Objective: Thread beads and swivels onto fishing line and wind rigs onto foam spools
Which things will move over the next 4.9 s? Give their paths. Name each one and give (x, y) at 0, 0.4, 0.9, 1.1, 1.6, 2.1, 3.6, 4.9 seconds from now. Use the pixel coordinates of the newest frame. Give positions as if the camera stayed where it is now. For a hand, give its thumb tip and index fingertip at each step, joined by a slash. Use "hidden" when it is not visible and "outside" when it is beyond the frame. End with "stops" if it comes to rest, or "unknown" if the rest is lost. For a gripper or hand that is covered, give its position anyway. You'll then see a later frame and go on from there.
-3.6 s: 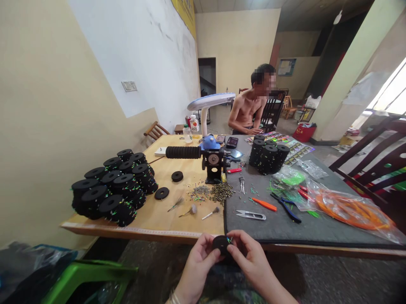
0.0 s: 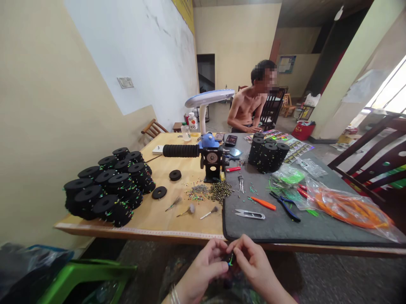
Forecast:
black foam spool with beaded line: (226, 259) (226, 259) (227, 261) (225, 260) (225, 263) (223, 266) (220, 265) (197, 244)
left hand: (231, 265)/(228, 252) (228, 265)/(226, 254) (227, 268)/(227, 254) (230, 261)/(228, 255) (227, 266)/(225, 258) (223, 265)/(217, 261) (224, 272)/(222, 263) (196, 250)/(191, 243)
right hand: (233, 246)/(233, 255) (233, 253)/(233, 261) (233, 253)/(233, 261) (231, 256)/(229, 262) (228, 252)/(229, 261) (241, 238)/(238, 244) (225, 262)/(225, 270) (226, 217)/(224, 218)

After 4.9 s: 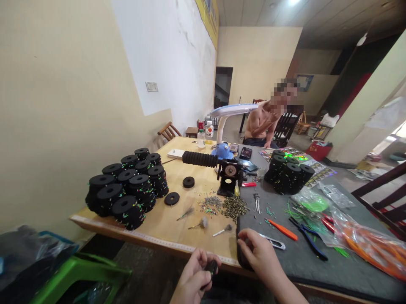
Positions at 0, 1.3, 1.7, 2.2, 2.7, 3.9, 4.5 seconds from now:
black foam spool with beaded line: (211, 269) (202, 266) (202, 262) (207, 267) (210, 271) (212, 272) (214, 273)
left hand: (210, 276)/(204, 265) (201, 274)/(196, 263) (202, 270)/(196, 260) (209, 275)/(203, 263) (213, 279)/(208, 265) (216, 279)/(211, 265) (218, 282)/(213, 266)
right hand: (241, 240)/(238, 240) (214, 216)/(213, 217) (216, 220)/(217, 225) (217, 263)/(218, 275) (219, 269)/(222, 281) (222, 263)/(219, 269) (221, 261)/(222, 270)

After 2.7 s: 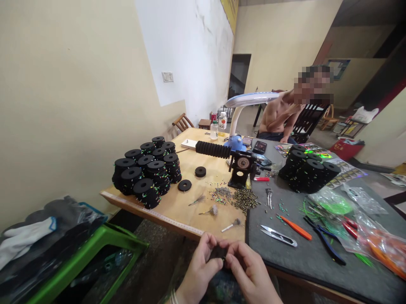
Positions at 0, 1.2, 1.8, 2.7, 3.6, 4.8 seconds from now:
black foam spool with beaded line: (219, 255) (221, 256) (223, 257) (223, 260) (226, 261) (228, 281)
left hand: (221, 262)/(217, 249) (224, 263)/(220, 250) (226, 266)/(221, 251) (229, 261)/(222, 254) (232, 272)/(224, 254) (230, 296)/(227, 278)
right hand: (228, 255)/(230, 266) (232, 249)/(228, 254) (230, 247)/(231, 256) (231, 255)/(228, 265) (237, 264)/(237, 267) (243, 286)/(246, 292)

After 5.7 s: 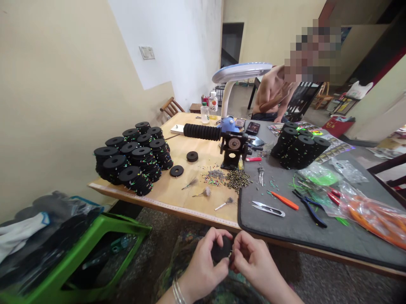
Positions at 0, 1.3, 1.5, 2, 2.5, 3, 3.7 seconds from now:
black foam spool with beaded line: (221, 250) (223, 250) (224, 250) (226, 249) (226, 248) (226, 247) (222, 241)
left hand: (224, 262)/(223, 250) (225, 261)/(221, 249) (227, 264)/(222, 249) (226, 265)/(221, 249) (228, 245)/(220, 246) (227, 248)/(220, 244) (225, 249)/(222, 231)
right hand: (234, 252)/(237, 256) (234, 244)/(235, 253) (233, 244)/(234, 247) (232, 241)/(237, 251) (230, 243)/(232, 255) (230, 242)/(232, 254) (238, 234)/(235, 239)

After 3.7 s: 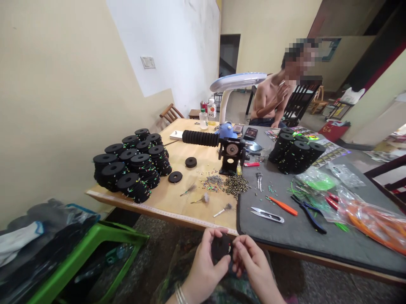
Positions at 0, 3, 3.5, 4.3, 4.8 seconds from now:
black foam spool with beaded line: (221, 249) (175, 175) stops
empty black foam spool: (191, 160) (216, 193) (237, 218) (199, 168) (195, 166)
empty black foam spool: (191, 165) hidden (222, 215) (195, 222) (176, 227)
left hand: (224, 258)/(221, 239) (216, 201)/(209, 181) (224, 224)/(215, 204) unknown
right hand: (236, 241)/(234, 246) (241, 219)/(235, 215) (234, 218)/(228, 206) (195, 165)/(197, 165) (190, 191)/(193, 197)

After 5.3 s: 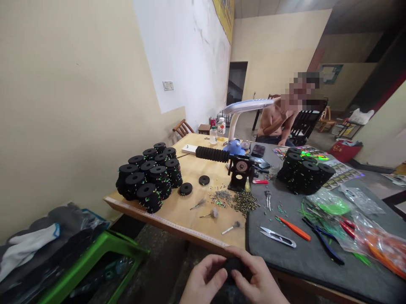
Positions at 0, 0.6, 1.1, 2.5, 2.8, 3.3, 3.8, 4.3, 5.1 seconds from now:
empty black foam spool: (233, 269) (253, 268) (275, 237) (305, 258) stops
left hand: (227, 269)/(228, 262) (219, 254)/(218, 257) (205, 257)/(204, 258) (231, 273)/(230, 277) (228, 262)/(226, 263) (238, 275)/(237, 273) (235, 275)/(231, 286) (235, 276)/(233, 287) (224, 260)/(222, 260)
right hand: (233, 270)/(225, 250) (255, 270)/(252, 269) (277, 236)/(276, 234) (229, 276)/(224, 266) (237, 281)/(239, 290) (239, 282)/(242, 294) (247, 282)/(242, 269) (235, 286)/(230, 286) (244, 268)/(245, 281)

